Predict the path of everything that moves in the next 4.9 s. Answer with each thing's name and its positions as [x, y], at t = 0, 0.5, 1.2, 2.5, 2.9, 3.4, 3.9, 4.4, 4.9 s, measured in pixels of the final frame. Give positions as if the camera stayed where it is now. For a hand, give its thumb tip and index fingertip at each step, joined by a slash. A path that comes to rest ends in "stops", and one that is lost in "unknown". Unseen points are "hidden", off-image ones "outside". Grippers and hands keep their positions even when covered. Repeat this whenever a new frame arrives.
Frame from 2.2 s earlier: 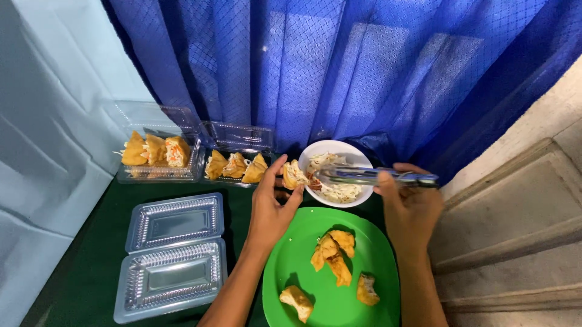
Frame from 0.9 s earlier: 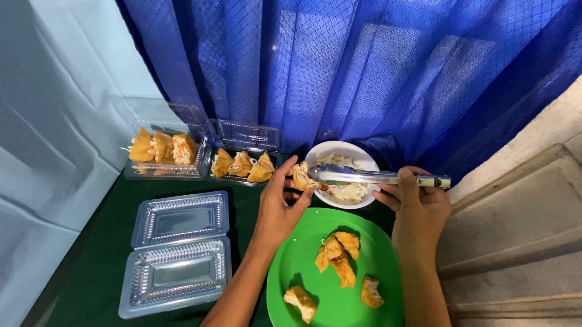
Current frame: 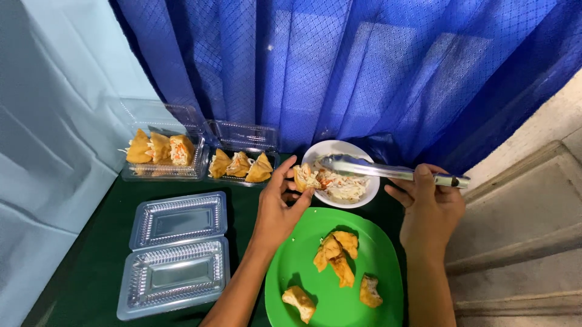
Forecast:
metal tongs: [393, 173] [378, 178] [378, 179] [381, 181] [378, 183] [382, 182] [377, 183] [367, 181] [387, 176]
right hand: [424, 169]/[421, 173] [401, 169]/[400, 173] [402, 172]/[399, 175] [399, 175]/[402, 176] [397, 180]/[402, 180] [405, 177]/[409, 176] [397, 179]/[403, 179] [365, 179]/[379, 174] [414, 170]/[412, 171]

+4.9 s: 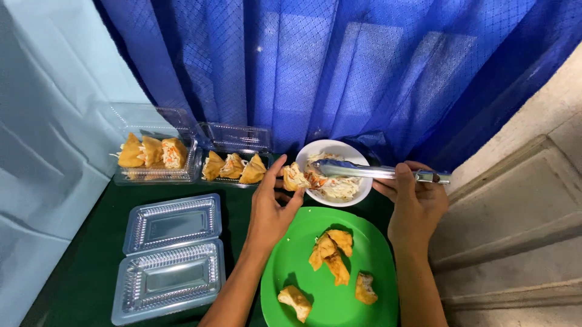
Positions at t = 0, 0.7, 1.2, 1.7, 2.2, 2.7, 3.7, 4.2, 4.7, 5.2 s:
metal tongs: [380, 173] [374, 177] [378, 179] [372, 182] [374, 180] [387, 172] [360, 150] [390, 158] [360, 170] [395, 172]
right hand: [406, 166]/[405, 167] [394, 171]/[395, 171] [402, 173]/[405, 174] [388, 177]/[395, 175] [392, 175]/[397, 174] [391, 168]/[407, 167] [367, 137]/[371, 145] [405, 145]/[402, 156] [356, 177]/[366, 162] [394, 171]/[407, 167]

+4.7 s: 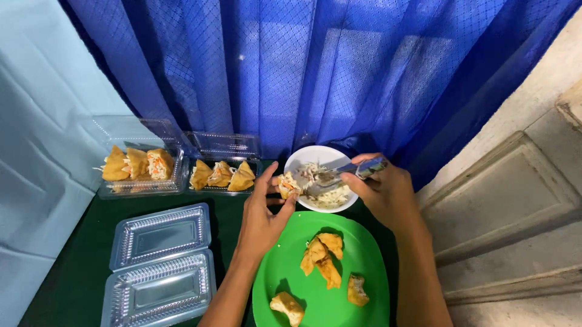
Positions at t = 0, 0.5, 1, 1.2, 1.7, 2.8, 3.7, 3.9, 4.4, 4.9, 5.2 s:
metal tongs: [346, 174] [379, 174] [364, 173] [362, 174] [381, 166] [384, 163] [385, 162] [381, 164] [386, 163] [378, 164] [381, 163]
right hand: [342, 180]/[352, 165] [378, 173]/[390, 169] [367, 178]/[377, 162] [356, 175]/[371, 168] [389, 157]/[399, 158] [396, 155]/[401, 157] [405, 152]/[407, 158] [391, 155]/[398, 157] [401, 154]/[403, 157] [391, 154]/[394, 161] [403, 156]/[404, 153]

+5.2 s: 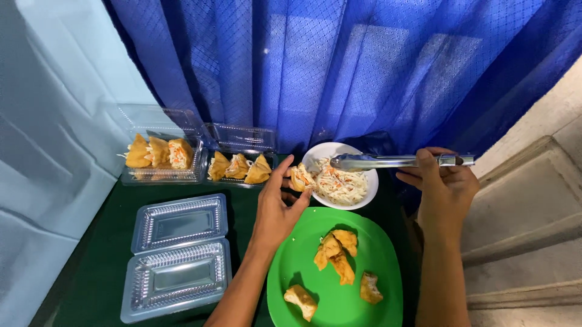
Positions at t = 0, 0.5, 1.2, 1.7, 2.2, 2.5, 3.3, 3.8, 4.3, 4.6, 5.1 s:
metal tongs: [401, 162] [375, 170] [372, 168] [372, 167] [385, 164] [393, 163] [383, 167] [385, 174] [374, 171] [388, 165] [388, 166]
right hand: [425, 155]/[426, 152] [388, 161]/[396, 160] [396, 155]/[396, 159] [395, 155]/[395, 157] [392, 155]/[401, 157] [407, 151]/[410, 155] [405, 157]/[408, 156] [389, 175]/[404, 164] [387, 165]/[393, 162] [409, 154]/[414, 156] [396, 154]/[404, 156]

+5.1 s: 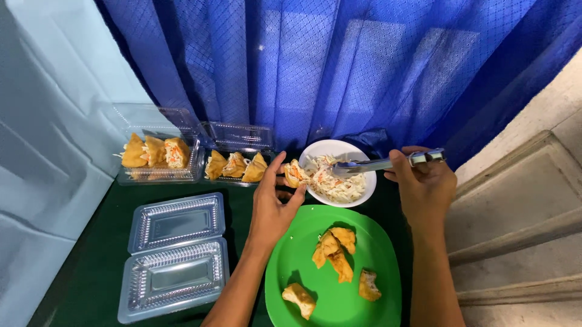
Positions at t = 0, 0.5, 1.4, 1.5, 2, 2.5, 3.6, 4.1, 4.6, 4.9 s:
metal tongs: [387, 163] [386, 161] [366, 169] [365, 170] [372, 166] [397, 164] [399, 162] [404, 162] [381, 167] [380, 168]
right hand: [395, 152]/[404, 154] [413, 150]/[411, 152] [385, 157]/[389, 158] [380, 157]/[385, 159] [395, 153]/[396, 156] [408, 151]/[414, 154] [413, 150]/[417, 157] [432, 154]/[430, 152] [397, 157]/[402, 157] [404, 155]/[405, 157]

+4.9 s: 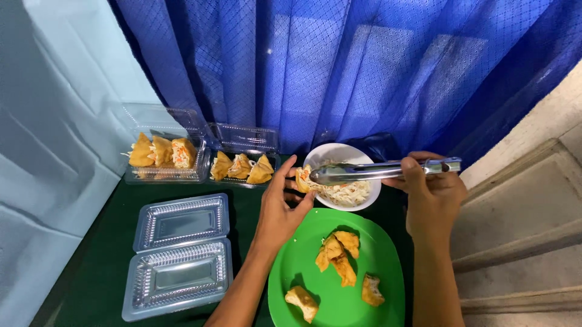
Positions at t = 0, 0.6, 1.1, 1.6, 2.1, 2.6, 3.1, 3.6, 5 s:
metal tongs: [385, 170] [383, 166] [389, 162] [380, 165] [366, 168] [388, 163] [389, 169] [391, 166] [378, 167]
right hand: [408, 158]/[409, 159] [410, 154]/[409, 162] [421, 153]/[417, 160] [407, 152]/[407, 159] [399, 154]/[396, 171] [414, 153]/[414, 160] [394, 160]/[404, 161] [423, 154]/[419, 161] [406, 157]/[407, 160]

